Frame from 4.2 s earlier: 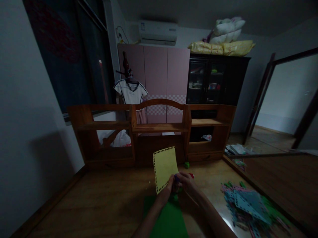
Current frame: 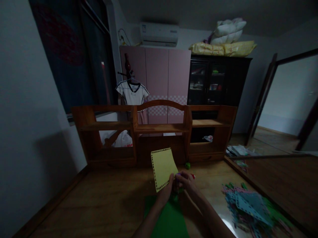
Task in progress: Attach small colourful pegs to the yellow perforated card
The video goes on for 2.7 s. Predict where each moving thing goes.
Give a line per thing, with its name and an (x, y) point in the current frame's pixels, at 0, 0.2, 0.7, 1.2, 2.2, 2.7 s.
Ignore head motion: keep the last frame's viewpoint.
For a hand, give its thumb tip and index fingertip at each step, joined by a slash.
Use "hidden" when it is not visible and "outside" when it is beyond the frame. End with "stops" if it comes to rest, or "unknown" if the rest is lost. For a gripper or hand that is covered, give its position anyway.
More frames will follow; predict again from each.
yellow perforated card: (164, 168) (163, 168) (161, 170) (158, 170) (157, 171) (147, 173)
blue-purple craft punch: (177, 177) (177, 177) (177, 176) (185, 169) (184, 171) (181, 174)
left hand: (172, 175)/(171, 173) (172, 175)/(171, 174) (172, 173)/(178, 182) (169, 172)/(176, 183) (170, 173)/(174, 186) (165, 171)/(169, 180)
right hand: (178, 176)/(178, 178) (178, 176)/(178, 178) (178, 177)/(176, 177) (190, 165)/(182, 169) (187, 166)/(183, 170) (183, 169)/(179, 173)

